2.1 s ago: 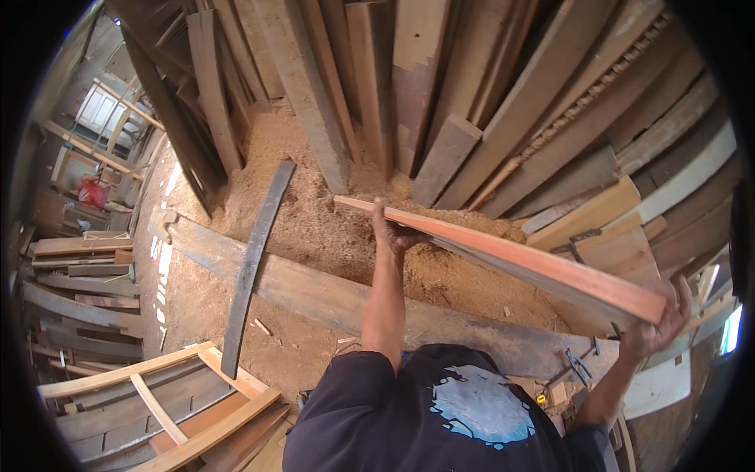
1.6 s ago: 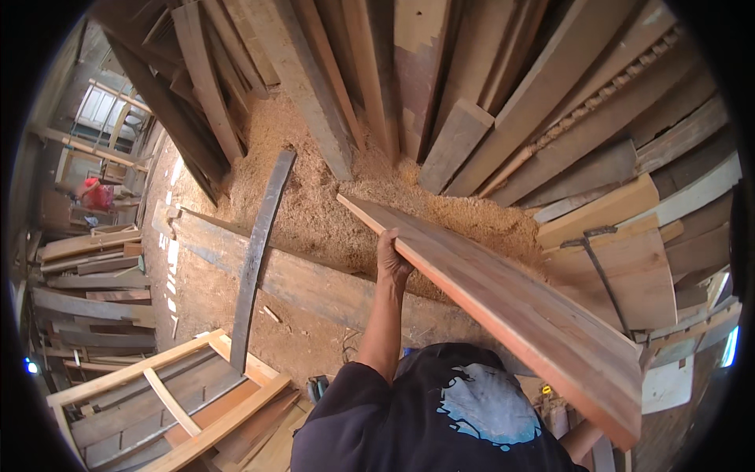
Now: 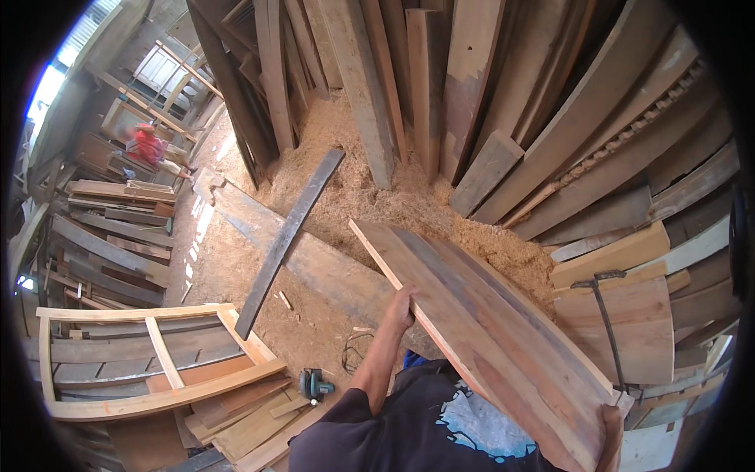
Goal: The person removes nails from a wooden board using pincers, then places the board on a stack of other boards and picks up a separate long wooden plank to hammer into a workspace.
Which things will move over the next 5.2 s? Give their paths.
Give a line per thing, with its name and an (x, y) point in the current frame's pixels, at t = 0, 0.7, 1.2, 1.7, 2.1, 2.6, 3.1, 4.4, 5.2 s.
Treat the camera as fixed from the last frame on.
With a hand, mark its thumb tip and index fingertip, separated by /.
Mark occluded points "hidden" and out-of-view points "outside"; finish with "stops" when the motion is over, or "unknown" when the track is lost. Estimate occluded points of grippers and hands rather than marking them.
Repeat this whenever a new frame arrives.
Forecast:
wide striped wooden panel: (493, 328) (420, 281) (389, 292) (386, 274) (379, 278) (387, 273) (375, 275) stops
metal pincers: (574, 411) (574, 411) (574, 411) (574, 411) (574, 411) (574, 411) (566, 390) (320, 365) (263, 291)
left hand: (417, 288)/(424, 281) (298, 319)/(300, 288) (270, 345)/(275, 323) (303, 335)/(318, 329) (291, 326)/(306, 325) (322, 349)/(330, 351) (376, 362)/(383, 363) (382, 347)/(382, 338) (306, 274)/(292, 277)
right hand: (600, 410)/(604, 409) (581, 340)/(584, 342) (561, 267)/(565, 267) (523, 283)/(527, 285) (503, 294)/(509, 297) (569, 377)/(574, 377) (566, 396)/(585, 394) (363, 355)/(368, 361) (481, 374)/(482, 377)

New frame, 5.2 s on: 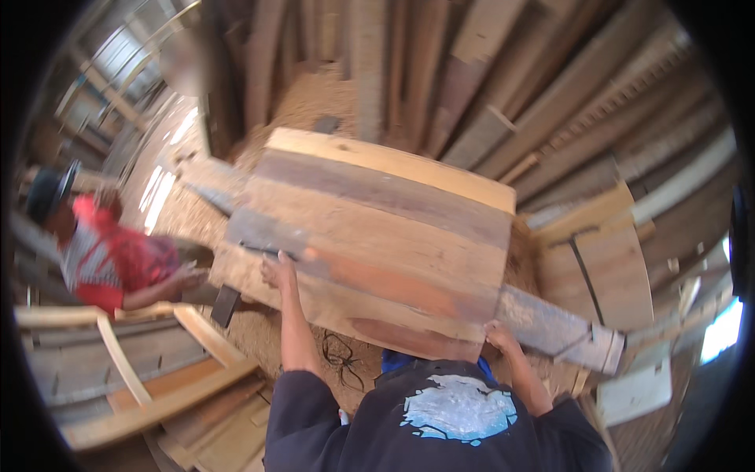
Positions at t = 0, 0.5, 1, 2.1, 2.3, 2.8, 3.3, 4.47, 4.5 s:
metal pincers: (264, 250) (329, 275) (329, 275) hidden hidden hidden hidden hidden hidden
left hand: (282, 251)/(263, 257) (463, 349)/(463, 318) (450, 342)/(442, 308) (538, 328)/(527, 314) (536, 334)/(534, 319) (564, 338)/(568, 321) (605, 366)/(602, 360) (612, 430)/(610, 430) (612, 436)/(609, 435)
right hand: (485, 326)/(485, 330) (508, 327)/(489, 321) (648, 461)/(641, 462) (537, 416)/(532, 417) (527, 427)/(524, 428) (563, 457)/(559, 457) outside unknown

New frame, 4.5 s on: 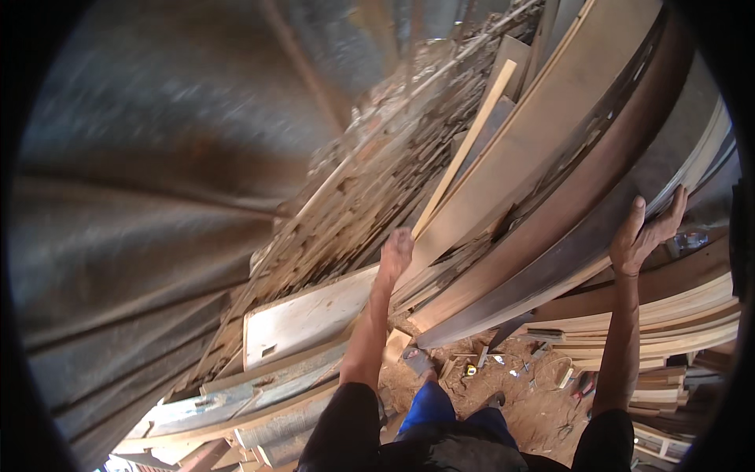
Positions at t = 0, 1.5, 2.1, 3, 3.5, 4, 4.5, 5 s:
long dark wooden plank: (488, 132) (488, 114) (459, 118) outside hidden hidden hidden outside
left hand: (410, 238)/(407, 233) (471, 160)/(452, 141) (428, 168)/(416, 160) (338, 344)/(317, 332) unknown
right hand: (640, 195)/(683, 190) (644, 215)/(689, 212) (644, 210)/(687, 204) (630, 189)/(667, 174) (532, 357)/(539, 304) outside (497, 471)/(501, 454) (514, 471)/(517, 457)

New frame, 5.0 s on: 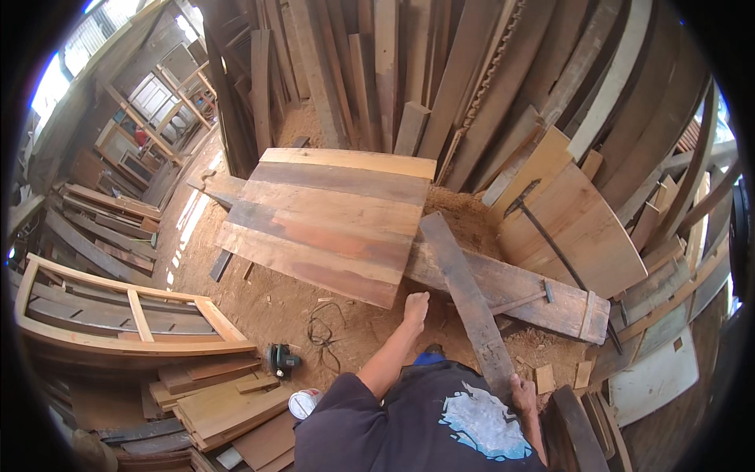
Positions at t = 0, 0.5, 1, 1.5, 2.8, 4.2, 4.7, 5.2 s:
wide striped wooden panel: (328, 222) (329, 223) (331, 223) (328, 222) (328, 214) (325, 223) (318, 225) (298, 210)
long dark wooden plank: (474, 313) (490, 308) (476, 294) (463, 285) (409, 276) (421, 156) stops
left hand: (427, 294)/(428, 303) (374, 305)/(380, 321) (357, 302)/(374, 302) (357, 305)/(377, 296) (338, 303)/(357, 297) (337, 315)/(360, 310) (339, 319)/(358, 315) (290, 293)/(304, 289)
right hand: (514, 375)/(516, 391) (515, 347)/(519, 360) (486, 319)/(490, 329) (469, 299)/(479, 311) (401, 284)/(407, 288) (419, 280)/(428, 281) (405, 239)/(402, 243) (357, 233)/(359, 233)

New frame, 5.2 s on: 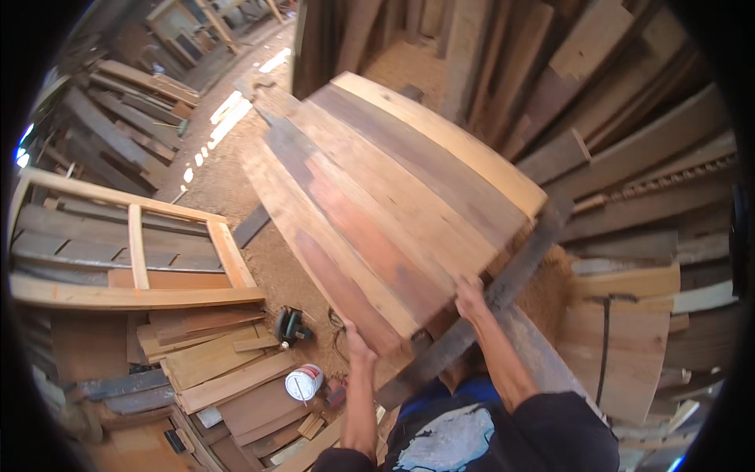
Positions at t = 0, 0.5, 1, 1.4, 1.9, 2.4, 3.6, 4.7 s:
wide striped wooden panel: (383, 201) (366, 188) (374, 193) stops
wooden-handled hammer: (571, 405) (571, 405) (571, 405) (571, 405) (571, 405) (571, 405) (559, 407) (528, 312)
left hand: (343, 318)/(359, 309) (327, 295)/(339, 293) (475, 342)/(454, 315) (469, 339)/(452, 309) (457, 335)/(441, 305) (458, 334)/(442, 301) (453, 323)/(438, 290) (458, 324)/(446, 290)
right hand: (455, 273)/(454, 267) (523, 254)/(524, 254) (522, 276)/(516, 279) (504, 284)/(504, 288) (496, 280)/(505, 282) (493, 285)/(499, 293) (547, 402)/(564, 404) (521, 322)/(525, 300)

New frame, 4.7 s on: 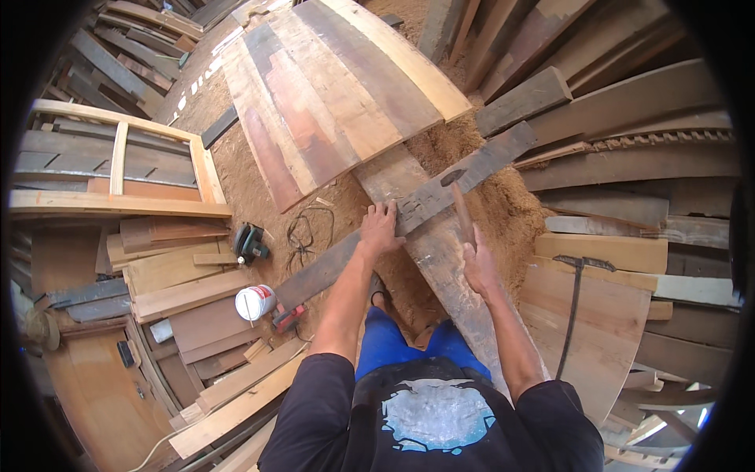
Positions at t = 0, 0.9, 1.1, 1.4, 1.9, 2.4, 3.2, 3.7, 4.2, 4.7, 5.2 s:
long dark wooden plank: (415, 209) (416, 212) (417, 212) (415, 212) (415, 211) (417, 212) (403, 220) stops
wooden-handled hammer: (462, 212) (466, 195) (469, 189) (508, 189) (539, 190) (495, 225) (453, 207) (493, 202) (467, 250) (441, 237) (448, 239)
left hand: (400, 241)/(391, 201) (401, 243)/(392, 203) (404, 245)/(393, 205) (402, 245)/(392, 204) (401, 244)/(391, 203) (403, 243)/(392, 203) (365, 226)/(359, 236) stops
right hand: (467, 245)/(476, 223) (467, 237)/(477, 224) (469, 231)/(481, 218) (481, 233)/(487, 217) (480, 218)/(483, 210) (468, 239)/(473, 226) (456, 255)/(447, 250) (471, 238)/(460, 217) (447, 268)/(443, 256) (457, 266)/(468, 263) (469, 264)/(484, 257)

